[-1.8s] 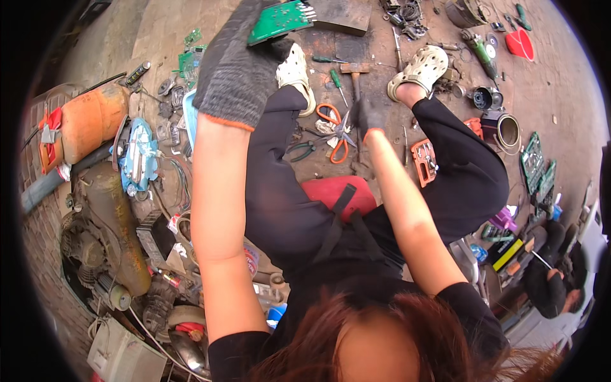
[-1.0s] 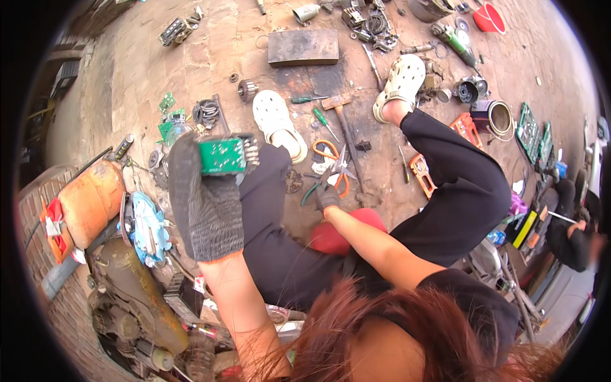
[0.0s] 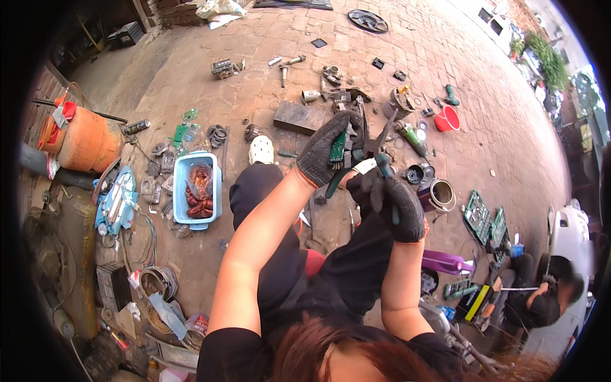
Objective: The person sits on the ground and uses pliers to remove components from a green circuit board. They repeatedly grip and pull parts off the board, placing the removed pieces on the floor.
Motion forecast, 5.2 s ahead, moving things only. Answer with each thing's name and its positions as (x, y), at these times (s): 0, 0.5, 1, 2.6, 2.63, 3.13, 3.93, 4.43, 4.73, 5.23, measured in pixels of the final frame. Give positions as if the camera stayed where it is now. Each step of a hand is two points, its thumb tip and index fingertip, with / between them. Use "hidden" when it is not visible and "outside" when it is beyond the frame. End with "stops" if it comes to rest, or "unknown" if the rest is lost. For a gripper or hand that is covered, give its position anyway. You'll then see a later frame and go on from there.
green circuit board: (338, 148) (347, 119) (297, 124) (289, 142) (288, 140) (283, 126) (288, 137) (296, 158) (291, 155) (291, 163)
long-nose pliers with teal handles: (370, 153) (365, 133) (291, 157) (341, 160) (340, 164) (328, 155) (320, 193) (323, 202) (318, 201) (313, 199)
left hand: (342, 120)/(358, 121) (346, 90)/(348, 93) (292, 94)/(290, 101) (297, 115)/(299, 131) (289, 108)/(293, 124) (268, 90)/(282, 104) (288, 99)/(304, 122) (312, 127)/(308, 149) (309, 123)/(307, 144) (303, 139)/(301, 150)
right hand: (395, 178)/(382, 201) (367, 189)/(360, 185) (326, 202)/(330, 193) (304, 205)/(307, 202) (307, 202)/(305, 202) (317, 211)/(308, 206) (331, 233)/(320, 223) (338, 239)/(340, 243) (329, 245)/(323, 239) (314, 234)/(321, 230)

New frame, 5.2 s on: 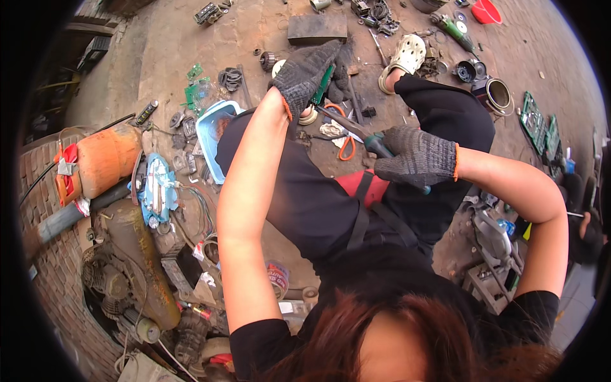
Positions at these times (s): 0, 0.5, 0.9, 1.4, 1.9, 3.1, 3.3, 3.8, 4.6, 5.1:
green circuit board: (324, 84) (321, 91) (313, 82) (304, 73) (304, 62) (317, 64) (318, 65) (317, 67) (338, 81) (340, 76)
long-nose pliers with teal handles: (369, 140) (359, 139) (354, 126) (362, 103) (388, 131) (386, 144) (387, 143) (386, 145) (379, 141) (387, 134)
left hand: (331, 52)/(332, 66) (331, 59)/(332, 78) (320, 51)/(325, 69) (302, 41)/(316, 54) (273, 22)/(298, 36) (309, 25)/(347, 42) (315, 26)/(347, 42) (316, 30)/(345, 44) (348, 51)/(359, 67) (350, 53)/(357, 59)
right hand: (374, 171)/(381, 160) (369, 169)/(380, 158) (363, 156)/(377, 146) (381, 126)/(384, 112) (388, 164)/(391, 162) (408, 169)/(382, 168) (408, 169)/(383, 166) (406, 171)/(387, 173) (397, 143)/(383, 160) (422, 142)/(393, 145)

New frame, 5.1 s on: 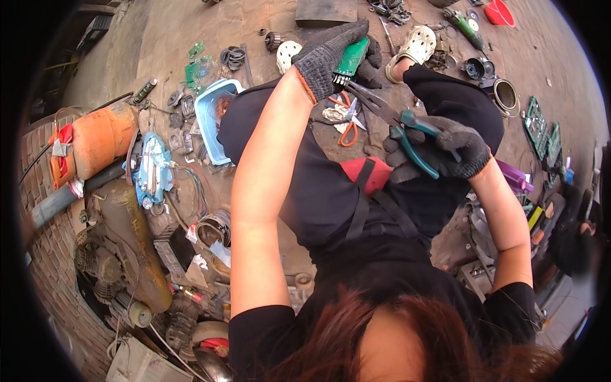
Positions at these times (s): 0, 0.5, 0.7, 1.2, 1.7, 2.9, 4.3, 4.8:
green circuit board: (351, 59) (352, 74) (350, 75) (335, 71) (327, 48) (347, 60) (373, 79) (361, 85)
long-nose pliers with teal handles: (398, 121) (397, 130) (396, 130) (382, 120) (399, 127) (391, 121) (395, 140) (392, 135)
left hand: (364, 36)/(370, 43) (364, 49)/(370, 62) (353, 46)/(359, 60) (330, 46)/(341, 55) (325, 18)/(342, 29) (360, 29)/(366, 42) (392, 54)/(401, 67) (368, 52)/(375, 66)
right hand: (434, 133)/(404, 134) (416, 149)/(397, 154) (409, 152)/(398, 155) (391, 147)/(395, 135) (415, 145)/(399, 129) (414, 150)/(398, 131) (407, 140)/(383, 161) (392, 146)/(397, 160)

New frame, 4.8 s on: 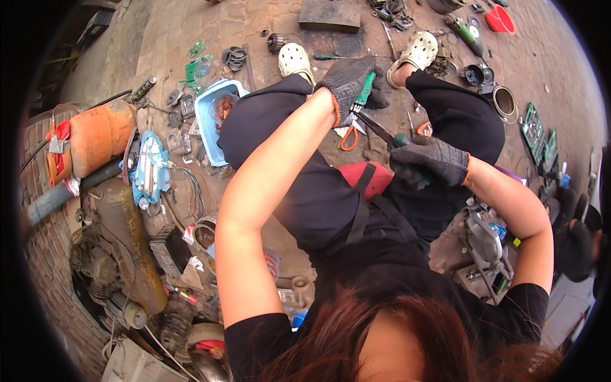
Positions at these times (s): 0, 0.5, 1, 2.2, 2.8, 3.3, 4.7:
green circuit board: (365, 91) (352, 91) (350, 73) (347, 57) (335, 75) (342, 86) (341, 89)
long-nose pliers with teal handles: (394, 141) (386, 140) (387, 127) (401, 103) (381, 179) (391, 189) (378, 166)
left hand: (373, 57)/(379, 72) (352, 61)/(358, 73) (342, 46)/(353, 56) (334, 20)/(369, 18) (329, 30)/(366, 34) (336, 54)/(353, 43) (359, 60)/(371, 73)
right hand: (395, 152)/(399, 166) (384, 153)/(396, 165) (386, 147)/(392, 139) (371, 136)/(367, 107) (378, 212)/(370, 196) (392, 216)/(378, 213) (381, 194)/(372, 179)

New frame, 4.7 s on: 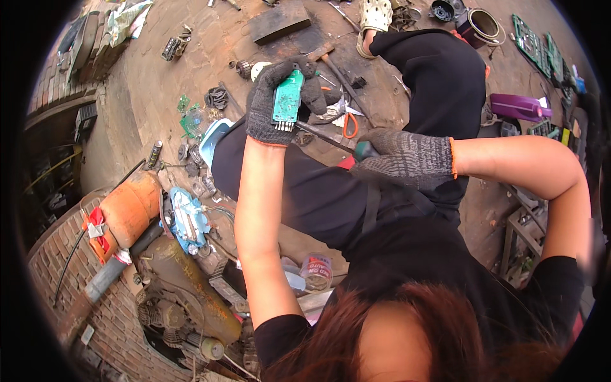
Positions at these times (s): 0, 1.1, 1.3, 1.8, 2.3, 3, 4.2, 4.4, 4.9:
green circuit board: (287, 98) (246, 74) (251, 75) (254, 96) (291, 89) (297, 85) (263, 98) (267, 97) (283, 95)
long-nose pliers with teal handles: (358, 151) (358, 99) (371, 110) (360, 157) (368, 150) (359, 157) (358, 164) (363, 160) (367, 159)
left hand: (288, 64)/(308, 69) (226, 59)/(239, 42) (227, 51)/(242, 32) (226, 64)/(263, 48) (274, 64)/(294, 54) (291, 58)/(307, 52) (239, 57)/(277, 57) (246, 57)/(286, 58) (267, 57)/(310, 57)
right hand: (370, 177)/(358, 166) (350, 111)/(357, 86) (357, 130)/(356, 117) (357, 184)/(357, 162) (365, 172)/(374, 152) (355, 180)/(353, 178) (360, 190)/(350, 174) (370, 189)/(360, 168) (373, 186)/(375, 176)

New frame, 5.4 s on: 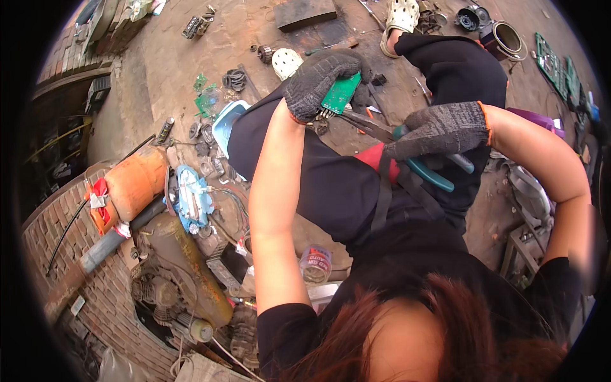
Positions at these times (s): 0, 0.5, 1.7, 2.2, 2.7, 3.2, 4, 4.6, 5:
green circuit board: (341, 93) (324, 81) (282, 70) (279, 61) (283, 56) (287, 57) (331, 67) (338, 24) (333, 24)
long-nose pliers with teal handles: (394, 139) (388, 138) (408, 105) (396, 118) (366, 110) (389, 94) (363, 67) (396, 34) (397, 51)
left hand: (347, 67)/(359, 69) (336, 55)/(351, 62) (274, 29)/(286, 33) (268, 38)/(281, 19) (276, 39)/(288, 24) (273, 35)/(292, 17) (327, 44)/(348, 24) (320, 32)/(340, 20) (307, 34)/(336, 26)
right hand: (396, 155)/(407, 167) (386, 165)/(393, 168) (393, 123)/(390, 107) (384, 135)/(378, 116) (355, 123)/(350, 112) (365, 118)/(363, 112) (345, 76)/(346, 46) (388, 39)/(354, 43) (389, 58)/(362, 68)

